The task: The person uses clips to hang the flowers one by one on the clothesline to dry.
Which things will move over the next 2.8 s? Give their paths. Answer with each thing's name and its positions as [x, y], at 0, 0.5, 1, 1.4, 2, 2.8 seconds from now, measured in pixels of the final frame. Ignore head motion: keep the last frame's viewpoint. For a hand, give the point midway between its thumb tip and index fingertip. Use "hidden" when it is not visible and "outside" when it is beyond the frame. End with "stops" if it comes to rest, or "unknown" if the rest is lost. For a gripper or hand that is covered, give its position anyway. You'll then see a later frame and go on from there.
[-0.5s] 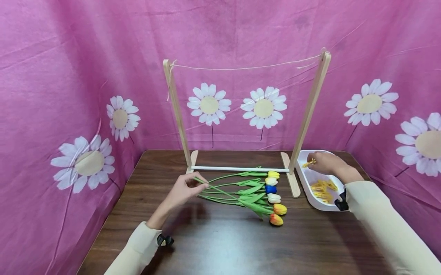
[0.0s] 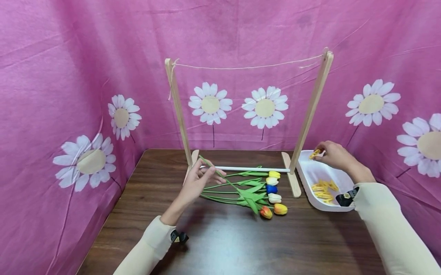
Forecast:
orange-red tulip: [242, 193] [227, 184] [211, 161] [208, 144] [203, 117] [200, 109]
yellow clip: [316, 154] [320, 144] [319, 126] [291, 122] [246, 97] [205, 61]
left hand: [218, 170] [225, 157] [218, 134] [212, 113] [206, 84] [200, 79]
right hand: [322, 157] [324, 143] [325, 126] [298, 122] [252, 94] [210, 51]

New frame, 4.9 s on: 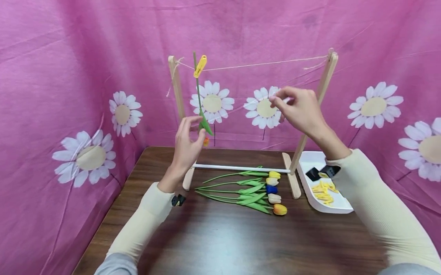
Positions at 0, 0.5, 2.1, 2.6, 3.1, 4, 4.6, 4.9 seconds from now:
yellow tulip: [245, 173] [245, 173] [245, 173] [244, 174] [244, 172] [238, 165] [234, 153] [234, 151]
yellow clip: hidden hidden hidden hidden hidden [320, 150] [325, 135] [329, 122]

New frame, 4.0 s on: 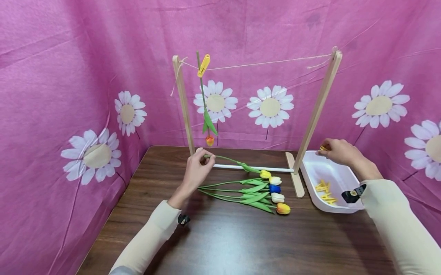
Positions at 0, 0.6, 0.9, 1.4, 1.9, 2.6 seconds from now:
yellow tulip: [241, 164] [237, 152] [237, 149] [237, 139] [236, 123] [229, 110]
yellow clip: [324, 149] [329, 134] [333, 121] [320, 104] [279, 97] [237, 68]
left hand: [218, 159] [218, 136] [231, 135] [239, 121] [240, 96] [235, 80]
right hand: [327, 152] [328, 134] [334, 119] [322, 102] [282, 93] [241, 58]

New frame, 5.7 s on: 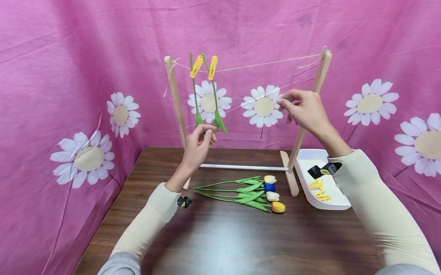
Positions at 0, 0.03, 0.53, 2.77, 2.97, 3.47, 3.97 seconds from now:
cream and yellow tulip: [239, 181] [239, 181] [239, 181] [239, 175] [240, 174] [242, 168] [245, 155]
left hand: [218, 129] [218, 132] [218, 161] [213, 178] [214, 175] [219, 165] [221, 155]
right hand: [284, 100] [286, 102] [310, 135] [327, 166] [324, 162] [317, 152] [314, 146]

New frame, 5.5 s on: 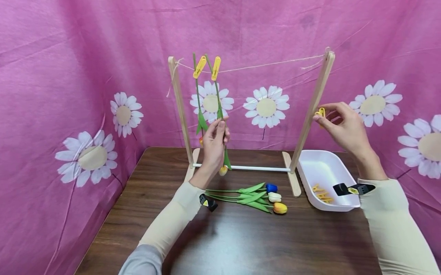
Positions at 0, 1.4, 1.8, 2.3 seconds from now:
cream and yellow tulip: [225, 147] [235, 114] [234, 113] hidden
yellow clip: [320, 115] [267, 98] [256, 83] hidden
left hand: [230, 118] [242, 87] [241, 84] unknown
right hand: [325, 113] [270, 96] [259, 75] unknown

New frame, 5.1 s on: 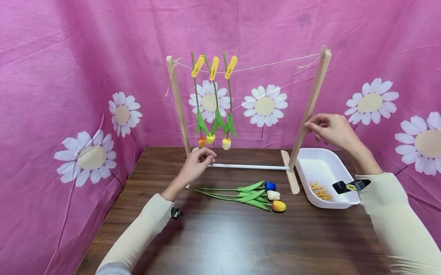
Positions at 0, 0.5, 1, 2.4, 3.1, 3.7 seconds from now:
blue tulip: [239, 189] [239, 189] [239, 189] [243, 183] [244, 182] [243, 174]
yellow clip: hidden hidden [317, 186] [312, 175] [310, 172] [317, 161]
left hand: [218, 158] [217, 180] [214, 191] [219, 182] [222, 179] [224, 165]
right hand: [313, 127] [325, 162] [327, 184] [326, 177] [322, 173] [323, 163]

